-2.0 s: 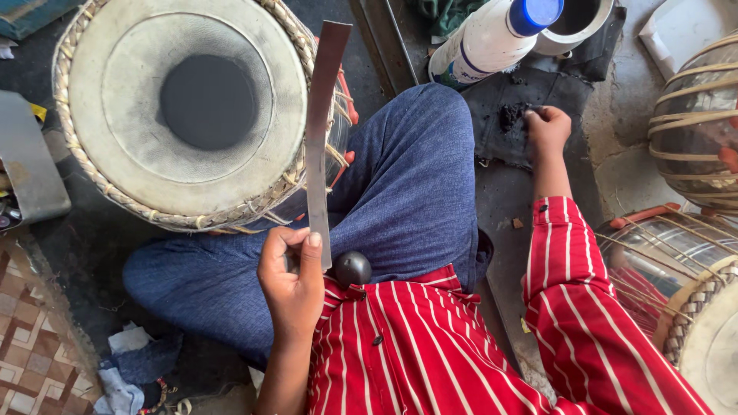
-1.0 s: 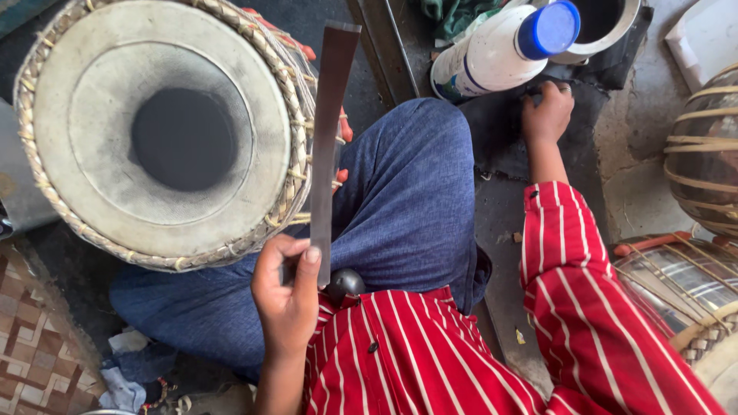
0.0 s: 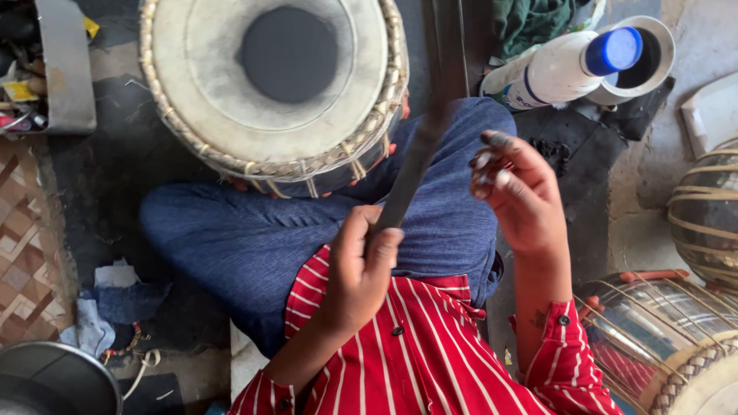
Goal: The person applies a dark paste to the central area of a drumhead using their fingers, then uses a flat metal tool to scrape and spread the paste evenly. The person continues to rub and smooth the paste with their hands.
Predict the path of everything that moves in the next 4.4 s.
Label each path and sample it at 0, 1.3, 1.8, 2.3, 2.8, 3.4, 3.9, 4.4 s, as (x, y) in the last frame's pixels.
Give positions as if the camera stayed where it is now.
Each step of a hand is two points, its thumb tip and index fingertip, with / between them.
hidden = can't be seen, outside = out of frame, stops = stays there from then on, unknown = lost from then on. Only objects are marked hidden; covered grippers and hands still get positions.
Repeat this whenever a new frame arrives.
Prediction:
flat flexible metal scraper strip: (417, 161) hidden (503, 97) (511, 103) (497, 93) (534, 144) (546, 162) (545, 159)
left hand: (397, 229)/(395, 227) (397, 169)/(391, 173) (379, 189)/(379, 181) (400, 192)/(394, 189) (373, 197)/(369, 186) (398, 219)/(396, 209) (421, 219)/(415, 212) (430, 228)/(420, 230)
right hand: (502, 178)/(490, 138) (435, 279)/(413, 167) (470, 254)/(436, 147) (459, 273)/(436, 153) (490, 193)/(461, 132) (458, 177)/(486, 170) (454, 182)/(492, 204) (460, 185)/(502, 208)

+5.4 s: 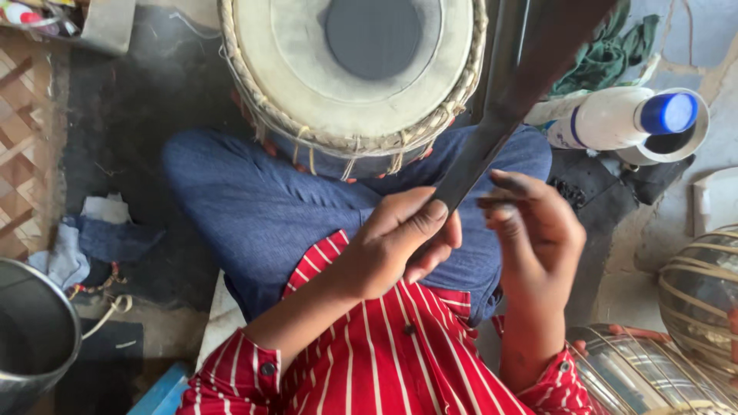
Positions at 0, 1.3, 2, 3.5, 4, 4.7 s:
flat flexible metal scraper strip: (507, 110) (505, 108) (559, 120) (560, 172) (484, 165) (494, 174)
dark grey cloth scrap: (590, 196) (590, 196) (590, 196) (590, 196) (605, 191) (603, 208)
left hand: (440, 202)/(450, 242) (430, 194)/(436, 226) (457, 208)/(453, 236) (468, 240)/(462, 255) (429, 233)/(426, 250) (433, 240)/(432, 257)
right hand: (500, 206)/(507, 179) (484, 212)/(478, 199) (609, 224)/(618, 196) (623, 211)/(614, 220) (576, 177)/(593, 158) (564, 228)/(572, 205)

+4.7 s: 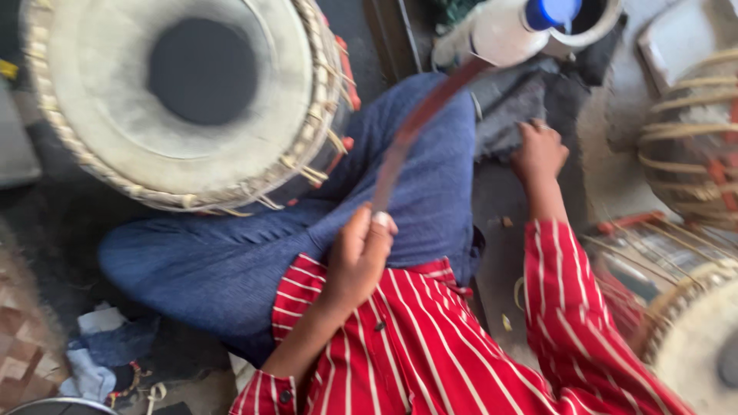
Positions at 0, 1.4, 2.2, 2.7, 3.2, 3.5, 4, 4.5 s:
flat flexible metal scraper strip: (409, 129) (500, 130) (492, 149) stops
tabla drum with cream head and black centre: (190, 83) hidden (264, 110) (268, 115) (275, 122) (269, 122) (277, 123) (270, 123)
dark grey cloth scrap: (513, 121) (451, 152) stops
right hand: (523, 139)/(522, 113) (494, 131)/(498, 82) (322, 257)/(325, 169) (308, 244)/(308, 156) (295, 236)/(308, 138) (298, 262)/(308, 151) (297, 269)/(303, 165) (287, 272)/(292, 161)

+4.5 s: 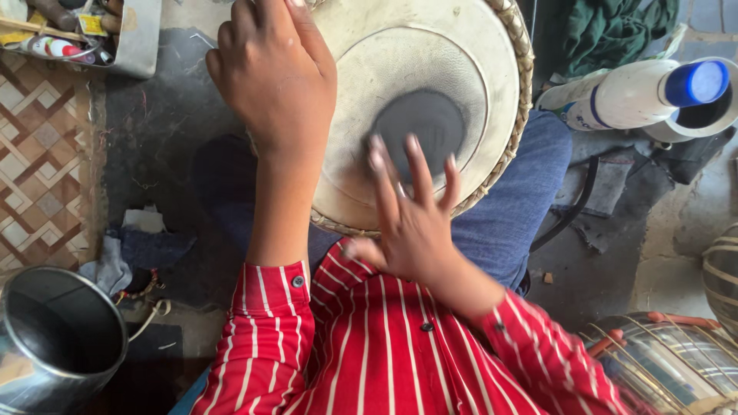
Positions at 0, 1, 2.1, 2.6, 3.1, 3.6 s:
tabla drum with cream head and black centre: (406, 106) (405, 111) (406, 103) (405, 104) (394, 116) (415, 138)
right hand: (359, 243)/(402, 147) (384, 232)/(425, 159) (388, 233)/(393, 171) (468, 150)/(508, 85) (518, 113)/(528, 28) (499, 52)/(477, 10)

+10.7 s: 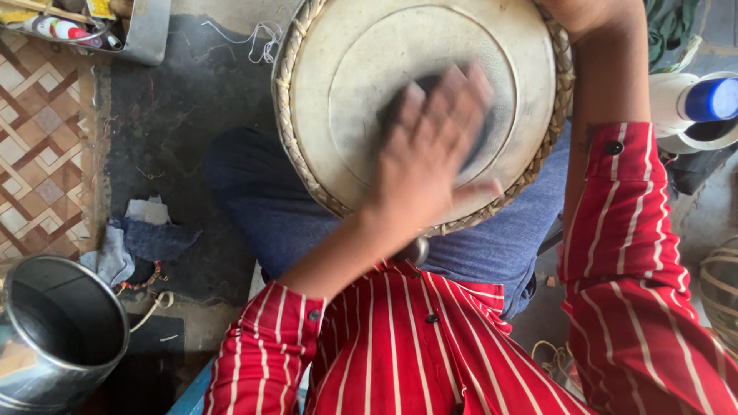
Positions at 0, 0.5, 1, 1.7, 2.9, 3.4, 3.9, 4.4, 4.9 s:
tabla drum with cream head and black centre: hidden hidden (414, 121) (413, 124) (413, 140) (418, 137) (420, 133) (425, 132) (419, 127)
left hand: (500, 191)/(476, 92) (502, 237)/(486, 133) (478, 180)/(466, 104) (493, 256)/(453, 166) (489, 208)/(439, 121) (482, 192)/(430, 109) (506, 216)/(485, 118) (504, 243)/(486, 143) (493, 231)/(461, 133)

